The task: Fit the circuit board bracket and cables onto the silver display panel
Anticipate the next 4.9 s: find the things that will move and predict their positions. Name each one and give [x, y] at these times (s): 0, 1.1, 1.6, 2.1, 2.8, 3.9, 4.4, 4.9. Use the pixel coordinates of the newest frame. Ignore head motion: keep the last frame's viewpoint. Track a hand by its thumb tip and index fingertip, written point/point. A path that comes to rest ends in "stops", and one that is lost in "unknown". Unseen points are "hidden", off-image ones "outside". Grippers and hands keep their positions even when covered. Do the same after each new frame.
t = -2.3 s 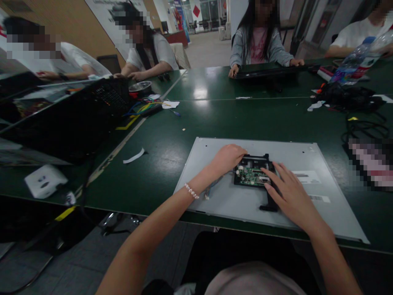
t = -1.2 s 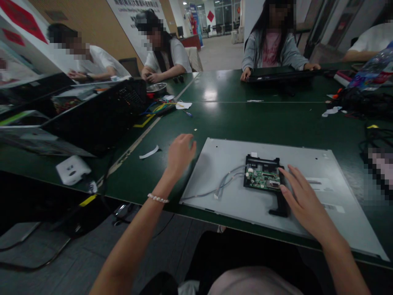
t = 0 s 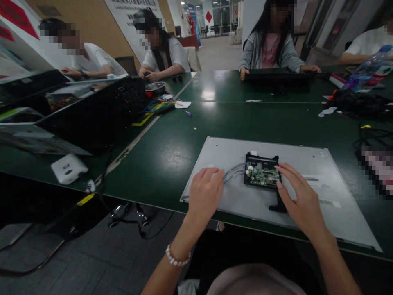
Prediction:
silver display panel: [272, 185] [272, 185] [272, 185] [272, 185] [272, 185] [265, 179] [256, 177] [249, 175]
black circuit board bracket with grey cables: [263, 174] [264, 171] [264, 171] [264, 171] [264, 171] [262, 167] [255, 165] [250, 163]
white tape strip: hidden [221, 177] [223, 172] [227, 171] [233, 168] [242, 159] stops
left hand: [220, 177]/[225, 174] [218, 189]/[220, 179] [222, 186]/[228, 177] [226, 179]/[229, 169] [234, 177]/[234, 171] [274, 195]/[266, 178] [267, 191]/[257, 176] [263, 188]/[251, 174]
right hand: [280, 186]/[276, 168] [233, 192]/[226, 191] [233, 192]/[225, 186] [237, 208]/[228, 188] [314, 186]/[314, 167] [368, 172]/[360, 159] [361, 170]/[353, 157] [350, 168]/[346, 156]

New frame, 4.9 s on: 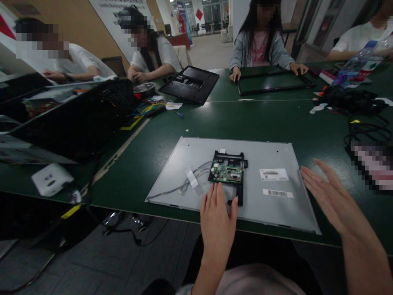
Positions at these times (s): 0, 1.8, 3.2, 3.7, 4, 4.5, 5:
silver display panel: [235, 179] [196, 172] stops
black circuit board bracket with grey cables: [228, 170] [201, 163] [209, 162] stops
left hand: [233, 200]/[222, 185] [205, 177]/[188, 172] [176, 162]/[160, 155] unknown

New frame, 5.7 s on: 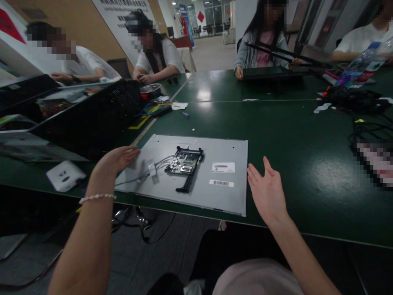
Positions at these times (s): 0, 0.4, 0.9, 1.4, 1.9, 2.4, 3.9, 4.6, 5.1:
silver display panel: [189, 170] [192, 171] [195, 171] [198, 173] [201, 174] [200, 176] [205, 179] [204, 178] [196, 173]
black circuit board bracket with grey cables: [185, 163] [185, 164] [186, 165] [187, 167] [188, 168] [196, 169] [191, 171] [192, 170] [188, 167]
right hand: [267, 167]/[264, 158] [269, 168]/[266, 159] [272, 171]/[270, 161] [274, 172]/[274, 161] [276, 174]/[276, 162] [281, 178]/[282, 164] [282, 181]/[289, 166] [280, 179]/[286, 164] [267, 173]/[277, 160]

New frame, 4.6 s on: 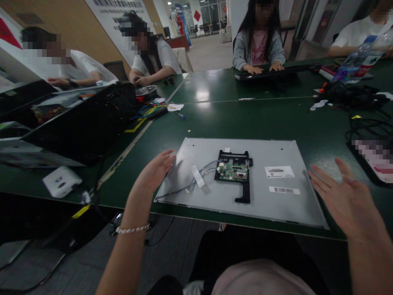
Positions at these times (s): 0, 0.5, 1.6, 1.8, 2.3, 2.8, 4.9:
silver display panel: [239, 177] [223, 173] [218, 170] [216, 170] [211, 172] stops
black circuit board bracket with grey cables: [233, 170] [224, 166] [214, 162] [214, 162] [212, 161] hidden [182, 162]
white tape strip: [198, 176] [198, 176] [198, 176] [198, 176] [198, 176] hidden [186, 134]
right hand: [340, 175]/[335, 159] [323, 169]/[322, 155] [292, 176]/[294, 150] [286, 177]/[286, 151] [273, 202]/[261, 180] [267, 209]/[256, 190] [264, 207]/[252, 189]

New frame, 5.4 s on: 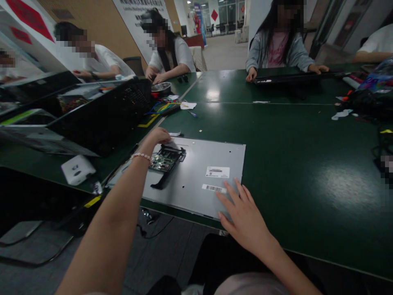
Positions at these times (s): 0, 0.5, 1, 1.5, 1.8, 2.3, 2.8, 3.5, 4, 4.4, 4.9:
black circuit board bracket with grey cables: [166, 160] [166, 160] [166, 160] [166, 161] [167, 161] [167, 162] [168, 162] [169, 162] [170, 163] [171, 163] [175, 164]
left hand: [174, 138]/[171, 137] [158, 128]/[154, 127] [133, 149]/[137, 150] [131, 153]/[136, 150] [131, 153]/[136, 150] [131, 151]/[133, 149] [130, 152]/[132, 150] [131, 154]/[131, 149] [138, 154]/[137, 150] [137, 154]/[136, 150] [138, 156]/[139, 149]
right hand: [221, 215]/[216, 195] [224, 211]/[221, 187] [263, 173]/[258, 164] [271, 171]/[260, 159] [267, 173]/[258, 162] [272, 178]/[262, 164] [271, 176]/[258, 162] [264, 180]/[255, 169] [240, 188]/[244, 168] [255, 183]/[253, 167] [257, 189]/[261, 170]

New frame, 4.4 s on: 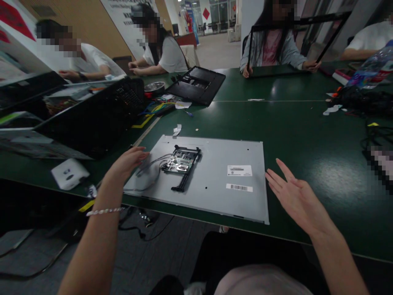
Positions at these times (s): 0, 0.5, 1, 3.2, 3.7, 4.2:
silver display panel: [204, 175] [208, 176] [214, 179] [236, 183] stops
black circuit board bracket with grey cables: [182, 162] [188, 163] [194, 165] [214, 169] stops
left hand: [148, 154]/[147, 150] [150, 156]/[150, 149] [154, 157]/[155, 149] [168, 165]/[167, 149] [167, 167]/[166, 153] [171, 169]/[168, 154]
right hand: [286, 176]/[276, 161] [289, 182]/[286, 164] [291, 185]/[299, 168] [273, 189]/[300, 169] [273, 185]/[295, 169] [273, 187]/[292, 173]

